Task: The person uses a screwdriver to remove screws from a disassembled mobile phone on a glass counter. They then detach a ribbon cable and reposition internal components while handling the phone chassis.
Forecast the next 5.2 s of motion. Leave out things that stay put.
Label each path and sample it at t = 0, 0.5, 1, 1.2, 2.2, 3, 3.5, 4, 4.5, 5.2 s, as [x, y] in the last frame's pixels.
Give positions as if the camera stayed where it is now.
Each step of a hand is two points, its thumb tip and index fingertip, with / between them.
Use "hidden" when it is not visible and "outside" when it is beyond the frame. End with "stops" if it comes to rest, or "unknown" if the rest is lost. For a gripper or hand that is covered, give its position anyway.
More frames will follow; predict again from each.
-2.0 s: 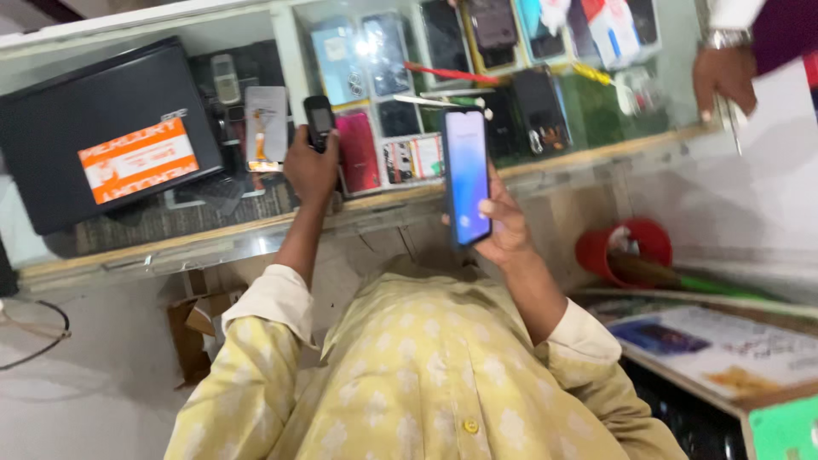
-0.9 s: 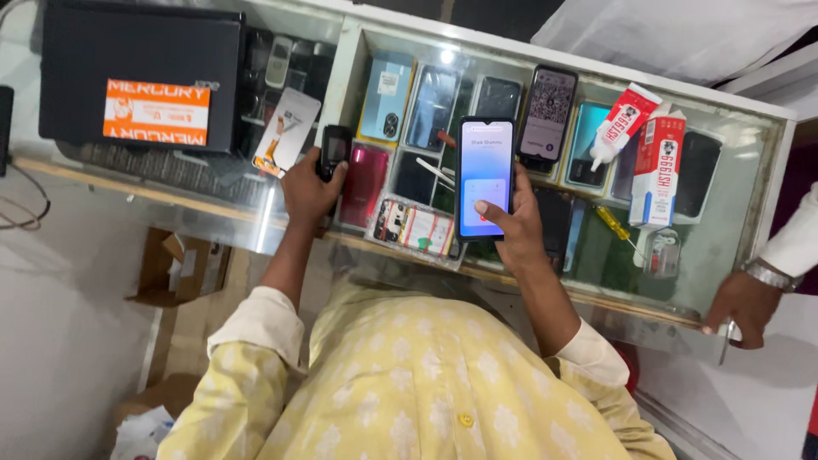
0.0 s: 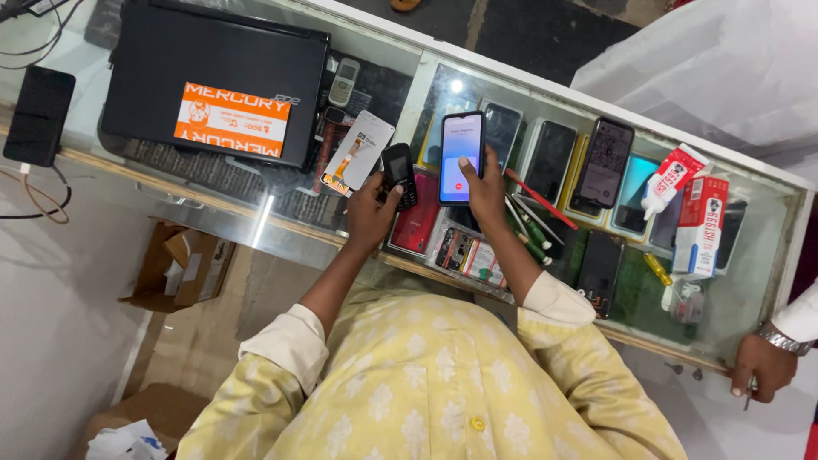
black keypad phone: [399, 176] [395, 176] [731, 438] [668, 410] [414, 177] [411, 181] [439, 204] [464, 223] [486, 241] [655, 190]
left hand: [406, 179]/[395, 173] [403, 176]/[404, 178] outside/[605, 407] [560, 459]/[595, 373] [421, 173]/[409, 175] [414, 187]/[406, 172] unknown
right hand: [456, 143]/[474, 125] [467, 168]/[486, 138] [481, 173]/[491, 146] [478, 178]/[490, 147] [429, 191]/[481, 147] [451, 199]/[488, 161] [455, 192]/[493, 159] [475, 189]/[496, 160] [499, 214]/[490, 208] [683, 180]/[693, 190]

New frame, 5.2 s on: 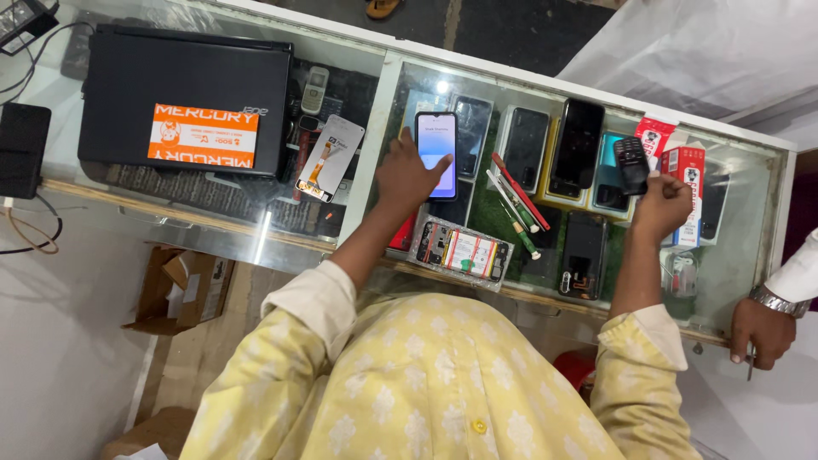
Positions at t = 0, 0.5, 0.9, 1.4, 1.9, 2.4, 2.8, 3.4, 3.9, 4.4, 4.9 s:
smartphone with lit screen: [436, 156] [433, 154] [414, 164] [400, 176] stops
black keypad phone: [631, 166] [611, 166] hidden hidden hidden hidden hidden hidden hidden hidden hidden
green-handled screwdriver: [525, 239] [525, 239] [526, 241] [526, 243] [521, 240] [547, 241] [633, 283] [607, 244] [524, 265] [501, 264] [525, 256]
left hand: [455, 156]/[402, 122] [456, 178]/[410, 130] [433, 189]/[394, 154] [414, 203]/[375, 162] [391, 225]/[376, 193] [460, 284]/[469, 235] [472, 273]/[481, 225] [473, 272]/[482, 224] [489, 256]/[493, 259] [465, 261]/[469, 265] [376, 207]/[378, 203]
right hand: [659, 153]/[670, 161] [570, 195]/[583, 190] [503, 224]/[509, 216] [522, 256]/[529, 248] [518, 245]/[527, 240] [542, 242]/[557, 226] [612, 269]/[617, 266] [594, 243]/[597, 232] [505, 262]/[511, 263] [478, 265]/[481, 260] [506, 249]/[508, 250]

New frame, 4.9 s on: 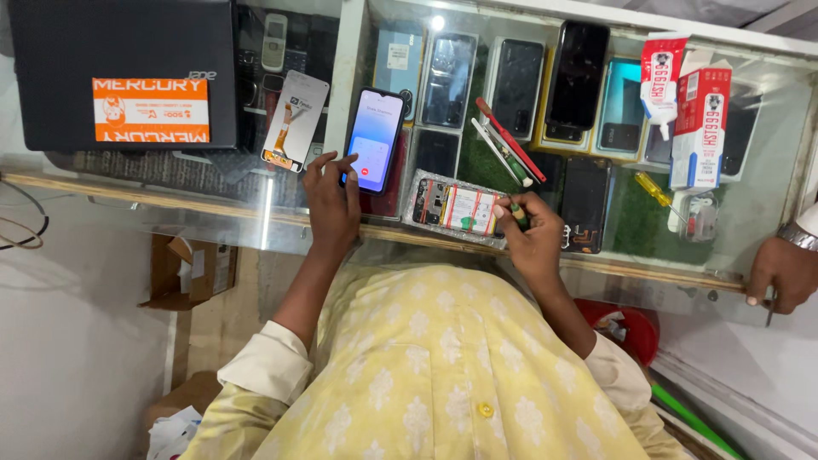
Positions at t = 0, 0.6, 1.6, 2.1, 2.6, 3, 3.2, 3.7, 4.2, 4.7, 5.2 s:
green-handled screwdriver: [518, 213] [512, 210] [524, 229] [522, 227] [523, 230] [525, 232] [526, 233] [535, 225] [564, 236] [577, 223] [579, 215]
disassembled phone chassis with exposed battery: [458, 208] [458, 208] [458, 208] [458, 208] [458, 208] [458, 208] [458, 208] [458, 208] [458, 208] [458, 208] [478, 201]
left hand: [353, 172]/[355, 168] [403, 185]/[407, 187] [452, 202]/[458, 208] [450, 200]/[457, 208] [450, 208]/[458, 213] [449, 206]/[461, 209] [452, 206]/[461, 209] [462, 223]/[469, 227] [470, 224]/[481, 236] [433, 239]/[429, 225] [467, 229]/[448, 162]
right hand: [498, 206]/[501, 207] [514, 206]/[499, 199] [512, 228]/[514, 217] [508, 226]/[511, 214] [517, 223]/[516, 223] [519, 224]/[519, 223] [517, 227]/[522, 222] [527, 226]/[542, 208] [554, 233]/[573, 217] [569, 218]/[587, 206] [570, 208]/[590, 194]

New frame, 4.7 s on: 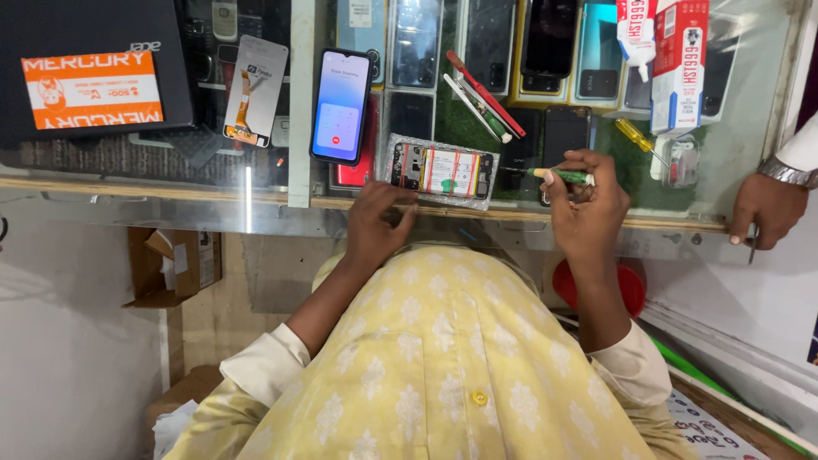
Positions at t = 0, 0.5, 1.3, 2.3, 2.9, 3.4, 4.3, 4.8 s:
green-handled screwdriver: [560, 175] [561, 166] [463, 122] [446, 116] [442, 111] [442, 112] [438, 112] [432, 117]
disassembled phone chassis with exposed battery: [441, 171] [457, 164] stops
left hand: [415, 207]/[410, 192] [450, 194]/[423, 124] [448, 182]/[423, 120] [443, 179]/[427, 116] [443, 177]/[426, 113] [443, 178]/[428, 114] [436, 181]/[410, 96] [439, 181]/[410, 96]
right hand: [551, 171]/[569, 156] [552, 160]/[571, 143] [453, 127]/[459, 100] [431, 118]/[436, 94] [429, 118]/[434, 92] [430, 119]/[434, 94] [437, 121]/[443, 106] [431, 122]/[445, 110]

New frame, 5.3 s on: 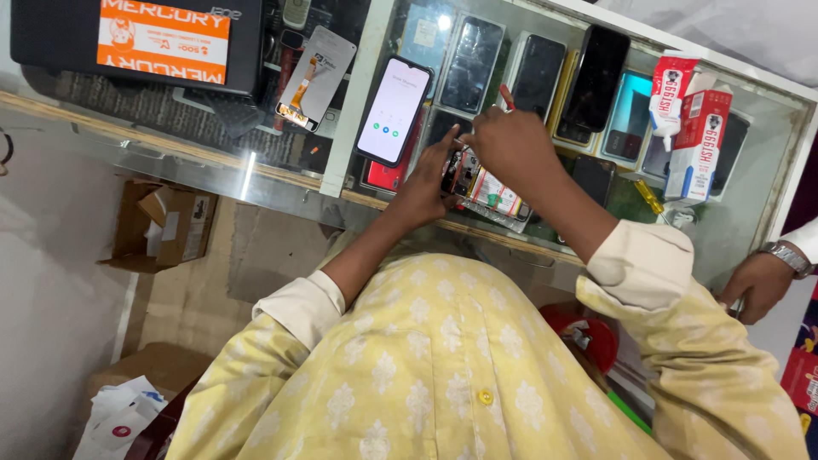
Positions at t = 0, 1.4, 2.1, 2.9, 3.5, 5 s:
green-handled screwdriver: hidden [622, 266] [627, 233] [574, 208] [570, 220] [573, 213]
left hand: [464, 201]/[458, 118] [453, 205]/[451, 134] [459, 199]/[452, 139] [507, 158]/[520, 167] [492, 192]/[497, 196] [411, 135]/[370, 92]
right hand: [470, 144]/[485, 134] [617, 257]/[623, 256] [622, 224]/[629, 218] [566, 210]/[578, 200] [565, 215]/[569, 208] [559, 205]/[584, 190]

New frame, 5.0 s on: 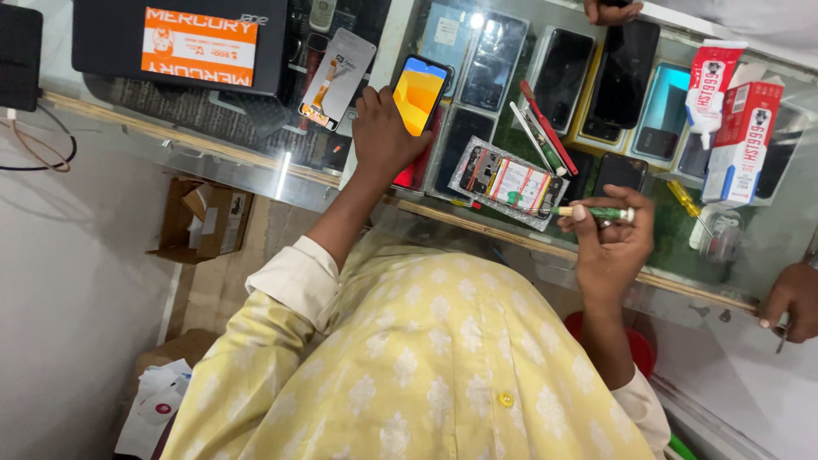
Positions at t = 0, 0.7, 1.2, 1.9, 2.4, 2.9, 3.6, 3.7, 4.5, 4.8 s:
smartphone with lit screen: [414, 102] [261, 7] [242, 46] stops
green-handled screwdriver: [596, 213] [601, 207] [596, 207] [567, 168] [518, 143] [514, 142] [511, 142] [509, 143] [495, 146] hidden
left hand: [431, 133]/[391, 91] [302, 26]/outside [370, 62]/[333, 21] [477, 205]/[484, 129] [484, 205]/[498, 147] [480, 201]/[494, 146] [480, 200]/[494, 145] [481, 198]/[493, 142] [471, 203]/[478, 142] [472, 203]/[479, 143]
right hand: [580, 205]/[609, 190] [586, 199]/[615, 182] [575, 196]/[606, 181] [550, 163]/[574, 142] [505, 144]/[515, 116] [499, 144]/[508, 116] [496, 144]/[505, 117] [496, 146]/[502, 119] [493, 154]/[508, 141] [494, 155]/[511, 144]

